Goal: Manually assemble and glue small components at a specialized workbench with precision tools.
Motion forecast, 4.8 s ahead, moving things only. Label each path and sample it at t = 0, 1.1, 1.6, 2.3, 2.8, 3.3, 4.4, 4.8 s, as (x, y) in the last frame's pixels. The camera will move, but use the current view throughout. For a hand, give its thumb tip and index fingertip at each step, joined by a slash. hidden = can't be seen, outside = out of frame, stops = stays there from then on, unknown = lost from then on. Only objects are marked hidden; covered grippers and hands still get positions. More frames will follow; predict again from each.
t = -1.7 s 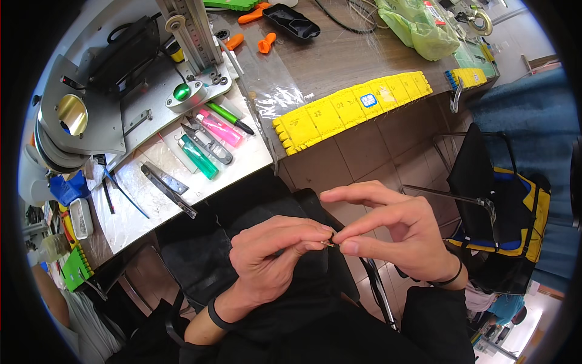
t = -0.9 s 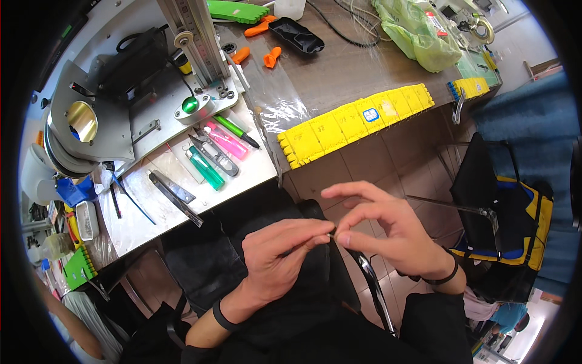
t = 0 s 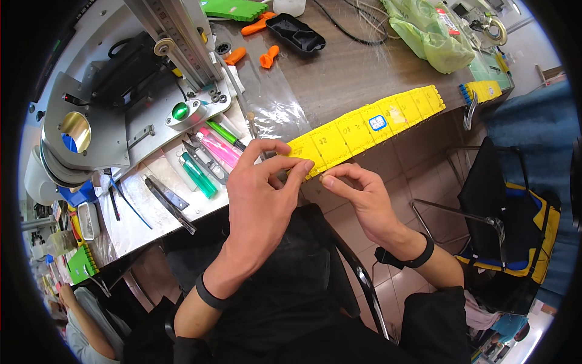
long yellow numbered board: (366, 128) (366, 128) (369, 130) (387, 153) (426, 203) (372, 131) (357, 131) (357, 131)
left hand: (305, 166)/(299, 158) (310, 169)/(299, 162) (308, 178)/(299, 161) (286, 214)/(306, 192) (284, 258)/(303, 244) (276, 236)/(280, 196) (320, 333)/(317, 316) (303, 314)/(297, 303)
right hand: (326, 184)/(319, 176) (319, 184)/(319, 178) (335, 184)/(338, 173) (405, 155)/(405, 142) (443, 207)/(448, 202) (388, 143)/(388, 135) unknown

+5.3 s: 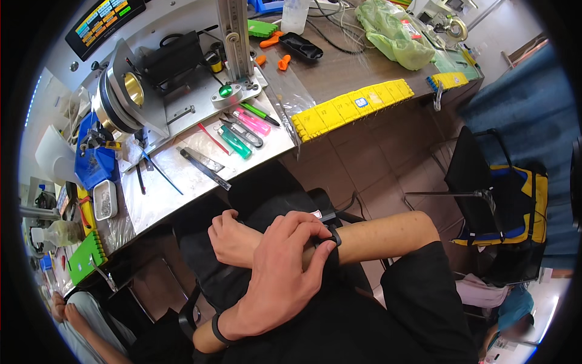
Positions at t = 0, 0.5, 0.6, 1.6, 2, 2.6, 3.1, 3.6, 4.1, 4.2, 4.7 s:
left hand: (328, 246)/(323, 238) (322, 253)/(320, 246) (321, 252)/(319, 246) (320, 265)/(316, 258) (318, 265)/(307, 249) (322, 271)/(311, 259) (317, 276)/(311, 268) (329, 305)/(328, 296) (317, 271)/(322, 255) (317, 277)/(327, 267) (305, 292)/(323, 277)

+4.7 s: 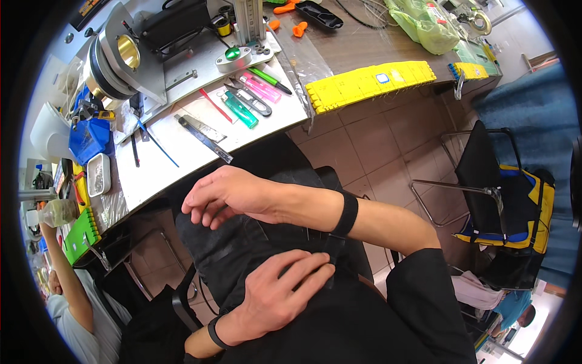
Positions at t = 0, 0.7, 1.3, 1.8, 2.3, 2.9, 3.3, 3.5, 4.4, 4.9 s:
left hand: (309, 282)/(330, 267) (309, 271)/(317, 259) (304, 272)/(321, 259) (301, 266)/(318, 254) (322, 284)/(339, 272) (321, 274)/(339, 257) (325, 246)/(320, 227) (324, 246)/(322, 228) (310, 262)/(326, 249) (336, 327)/(349, 316)
right hand: (190, 201)/(190, 215) (181, 183)/(186, 182) (182, 171)/(187, 173) (215, 207)/(213, 202) (188, 173)/(188, 170) (230, 246)/(227, 238) (231, 246)/(231, 238) (228, 238)/(228, 230) (222, 235)/(228, 229) (234, 214)/(235, 212)

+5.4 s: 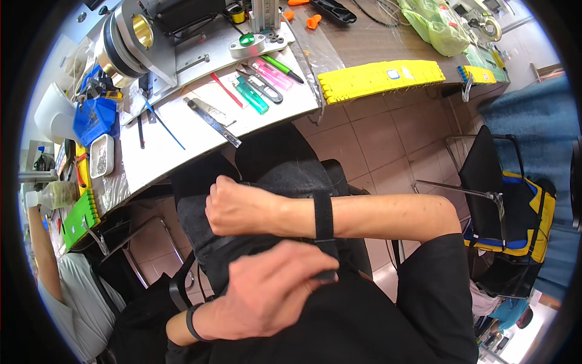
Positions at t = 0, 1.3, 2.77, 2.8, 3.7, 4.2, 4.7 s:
left hand: (314, 275)/(325, 261) (329, 228)/(314, 204) (315, 248)/(329, 202) (315, 249)/(328, 203) (290, 243)/(264, 154) (162, 185)/(155, 175) (95, 134)/(91, 125)
right hand: (226, 217)/(232, 212) (216, 251)/(222, 243) (229, 212)/(234, 205) (231, 212)/(235, 204) (226, 210)/(224, 199) (208, 149)/(211, 148) (128, 144)/(127, 131)

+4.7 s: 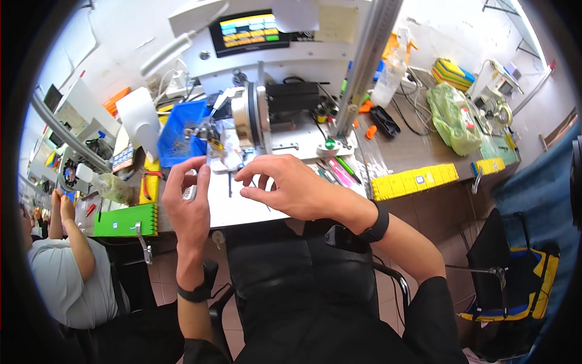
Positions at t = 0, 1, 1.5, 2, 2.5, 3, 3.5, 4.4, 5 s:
left hand: (205, 170)/(202, 161) (217, 125)/(212, 124) (202, 133)/(198, 128) (204, 141)/(200, 137) (215, 76)/(237, 80) (236, 66)/(254, 87) (234, 65)/(254, 85) (183, 190)/(180, 185) (189, 189)/(186, 189)
right hand: (245, 194)/(242, 183) (220, 166)/(215, 162) (210, 143)/(203, 161) (212, 128)/(212, 135) (213, 138)/(212, 142) stops

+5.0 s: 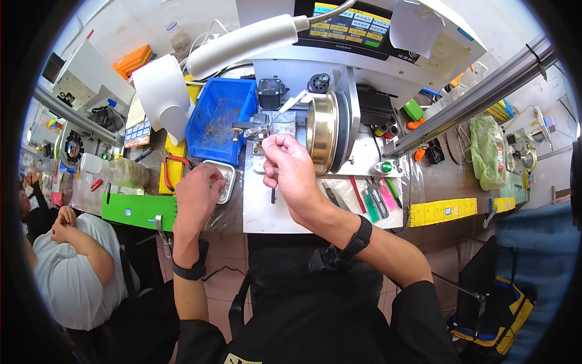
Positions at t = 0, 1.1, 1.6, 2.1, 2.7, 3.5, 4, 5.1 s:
tiny metal hook: hidden hidden (249, 168) (254, 160) (238, 150) (289, 126) (270, 117) hidden
left hand: (221, 182)/(217, 180) (219, 180)/(218, 174) (238, 173)/(238, 163) (248, 169)/(246, 155) (231, 156)/(230, 142) (284, 131)/(274, 124) (265, 118)/(258, 116) (266, 161)/(257, 154)
right hand: (266, 139)/(263, 144) (266, 140)/(265, 146) (263, 166)/(258, 173) (261, 159)/(257, 165) (260, 156)/(258, 162) (271, 166)/(268, 170) (269, 165)/(267, 171) (279, 129)/(276, 133)

